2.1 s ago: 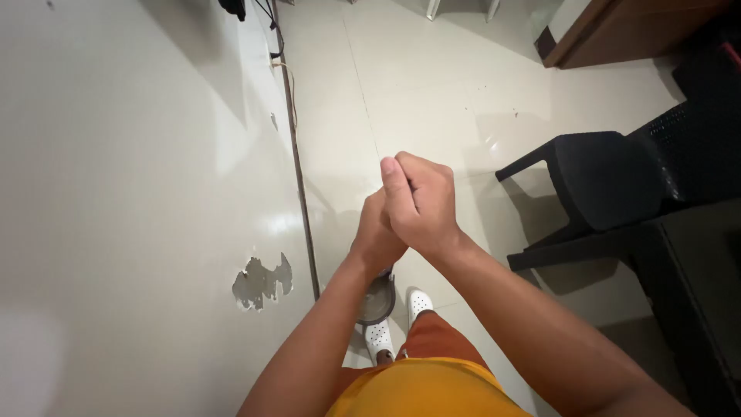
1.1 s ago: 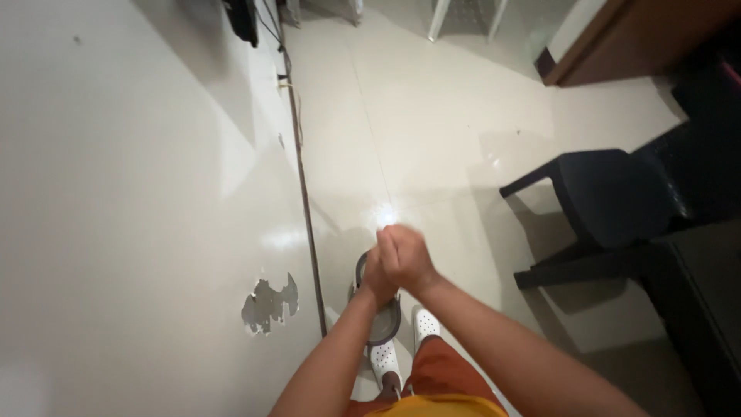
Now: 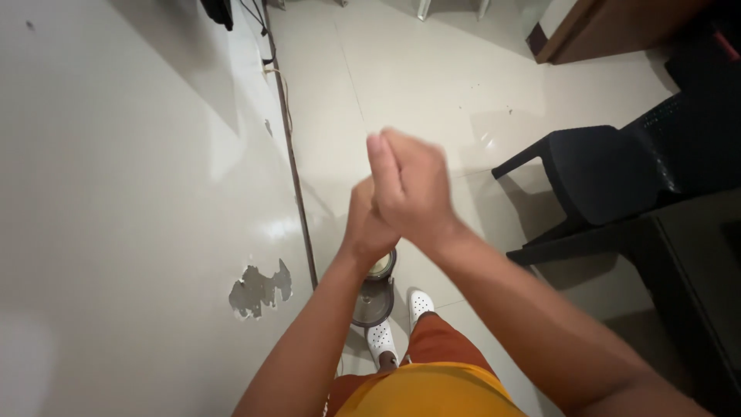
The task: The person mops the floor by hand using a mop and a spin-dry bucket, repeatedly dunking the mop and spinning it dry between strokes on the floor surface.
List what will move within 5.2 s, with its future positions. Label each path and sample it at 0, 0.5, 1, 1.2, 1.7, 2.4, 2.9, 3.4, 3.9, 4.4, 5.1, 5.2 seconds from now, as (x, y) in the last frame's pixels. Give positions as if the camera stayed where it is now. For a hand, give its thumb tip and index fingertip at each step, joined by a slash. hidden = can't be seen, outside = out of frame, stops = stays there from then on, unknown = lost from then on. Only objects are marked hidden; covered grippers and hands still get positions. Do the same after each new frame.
spin mop with grey handle and green head: (382, 237) (373, 254) (472, 223) (495, 232) (517, 279) (491, 330) (496, 316) (488, 308) (486, 322) (481, 287) (489, 366) (484, 356)
left hand: (402, 198)/(403, 199) (396, 261)/(394, 245) (459, 233)/(471, 209) (472, 239)/(488, 216) (525, 285)/(529, 269) (468, 341)/(467, 329) (414, 297)/(412, 291) (364, 296)/(368, 293) (375, 290)/(381, 288) (397, 263)/(401, 264) (406, 252)/(409, 254) (418, 250)/(421, 252)
right hand: (380, 155)/(390, 185) (374, 243)/(380, 256) (666, 64)/(630, 120) outside/(733, 156) (600, 273)/(610, 299) outside/(551, 396) (534, 382)/(539, 371) (519, 368)/(520, 359) (531, 413)/(532, 392) (502, 340)/(506, 323) outside outside

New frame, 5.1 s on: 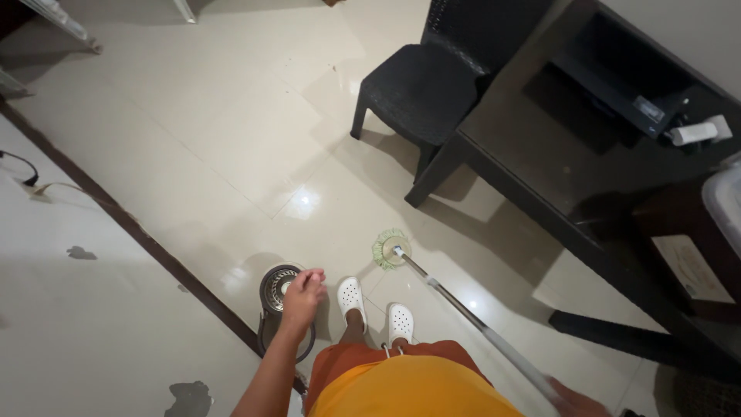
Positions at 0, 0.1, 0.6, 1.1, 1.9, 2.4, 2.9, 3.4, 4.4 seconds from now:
spin mop with grey handle and green head: (457, 305) (449, 299) (449, 279) (440, 259) (433, 251) (421, 222) (415, 183) (436, 270) (431, 282)
left hand: (317, 276)/(323, 273) (326, 267)/(332, 264) (351, 259)/(357, 257) (327, 270)/(333, 267) (283, 284)/(293, 280) (294, 258)/(303, 255) (305, 257)/(315, 254) (287, 278)/(297, 274) (289, 289)/(300, 284)
right hand: (552, 405)/(550, 384) (534, 386)/(531, 365) (527, 358)/(522, 337) (502, 327)/(501, 309) (488, 313)/(487, 294) (477, 282)/(475, 266) (448, 235)/(449, 226) (492, 338)/(490, 317) (514, 347)/(504, 326)

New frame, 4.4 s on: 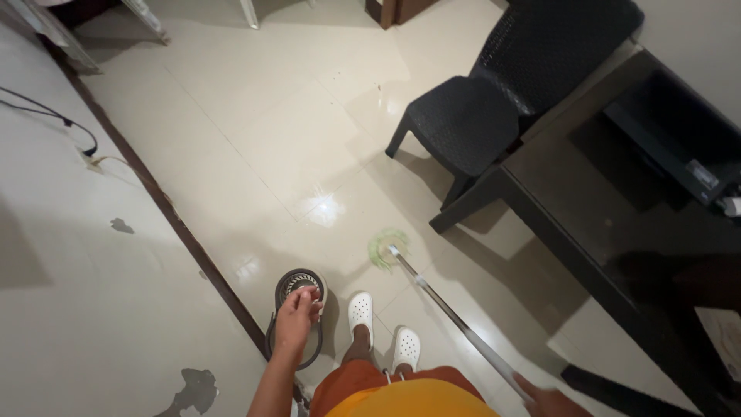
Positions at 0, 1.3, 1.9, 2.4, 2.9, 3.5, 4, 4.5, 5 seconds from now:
spin mop with grey handle and green head: (447, 309) (363, 238) (443, 323) (340, 246) (412, 309) (419, 251) (427, 251) (422, 227) (425, 197)
left hand: (307, 292)/(318, 289) (270, 349)/(284, 335) (274, 341)/(287, 331) (278, 300)/(293, 295) (272, 288)/(286, 288) (273, 264)/(288, 263) (273, 254)/(288, 255) (311, 205)/(327, 211) (333, 184)/(348, 193)
right hand: (527, 392)/(518, 368) (420, 277)/(414, 269) (514, 358)/(502, 338) (399, 283)/(391, 268) (483, 379)/(474, 353) (478, 310)/(473, 291) (455, 314)/(455, 295) (440, 291)/(442, 273) (439, 260)/(442, 244)

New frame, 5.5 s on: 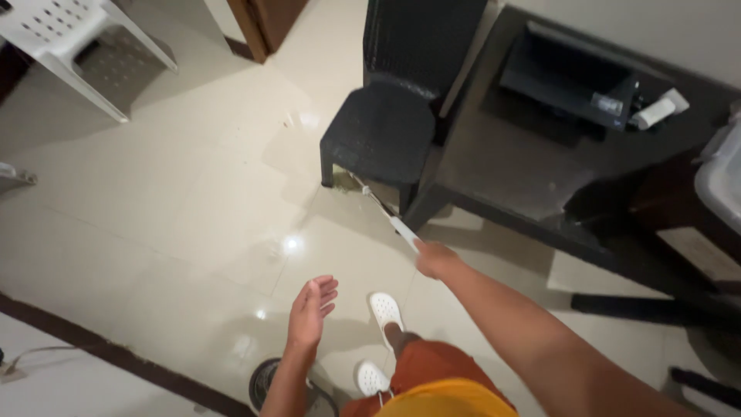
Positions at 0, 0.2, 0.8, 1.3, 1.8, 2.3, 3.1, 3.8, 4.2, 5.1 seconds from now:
spin mop with grey handle and green head: (387, 213) (380, 212) (345, 263) (324, 291) (349, 222) (322, 275) (337, 243) (349, 206) (338, 257) (344, 233)
left hand: (311, 282)/(328, 279) (301, 295)/(319, 290) (326, 300)/(332, 302) (297, 379)/(286, 355) (332, 276)/(326, 264) (280, 354)/(278, 333) (296, 309)/(293, 296) (334, 258)/(326, 255) (321, 325)/(315, 320) (341, 296)/(339, 291)
right hand: (425, 260)/(418, 239) (409, 261)/(406, 239) (342, 313)/(335, 316) (452, 245)/(444, 230) (452, 237)/(443, 221) (475, 219)/(468, 206) (476, 215)/(470, 203) (463, 215)/(457, 204) (461, 221)/(455, 211) (466, 237)/(459, 226)

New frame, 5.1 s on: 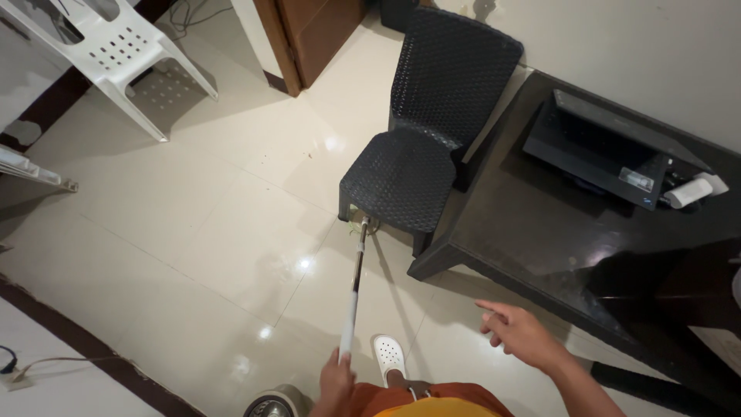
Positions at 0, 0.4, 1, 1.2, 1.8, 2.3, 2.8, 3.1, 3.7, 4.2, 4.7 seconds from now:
spin mop with grey handle and green head: (357, 281) (358, 235) (352, 269) (355, 253) (330, 374) (369, 387) (399, 319) (411, 311) (356, 258) (402, 288) (377, 292)
left hand: (346, 350)/(344, 343) (354, 278)/(353, 275) (344, 335)/(341, 328) (345, 305)/(342, 297) outside (377, 387)/(370, 378) outside/(342, 415) outside (327, 397)/(336, 390) outside outside
right hand: (487, 318)/(479, 301) (483, 316)/(476, 299) (469, 308)/(460, 291) (459, 317)/(450, 300) (402, 323)/(391, 310) (388, 415)/(361, 379) (454, 318)/(443, 303) (473, 316)/(469, 301) (418, 275)/(404, 266) (476, 285)/(457, 278) (450, 282)/(430, 277)

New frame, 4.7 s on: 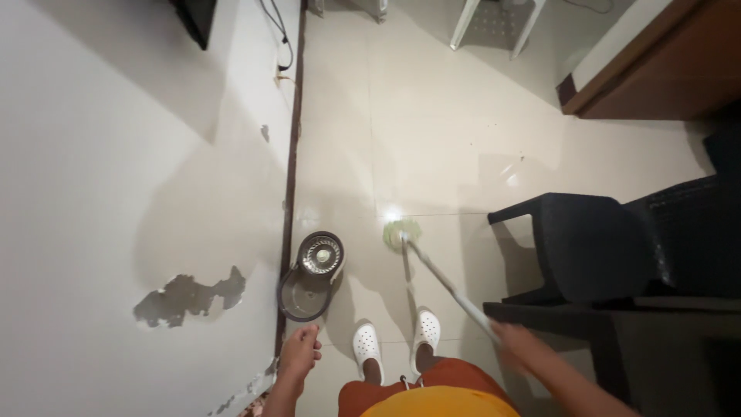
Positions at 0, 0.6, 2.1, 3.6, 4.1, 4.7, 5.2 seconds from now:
spin mop with grey handle and green head: (448, 285) (404, 246) (429, 406) outside (351, 409) (331, 396) (341, 416)
left hand: (315, 327)/(320, 332) (315, 320)/(320, 324) (297, 389)/(301, 393) outside/(346, 361) (368, 414)/(365, 368) (350, 380)/(344, 357) (362, 401)/(354, 378)
right hand: (504, 346)/(491, 326) (436, 296)/(434, 278) outside outside outside outside outside

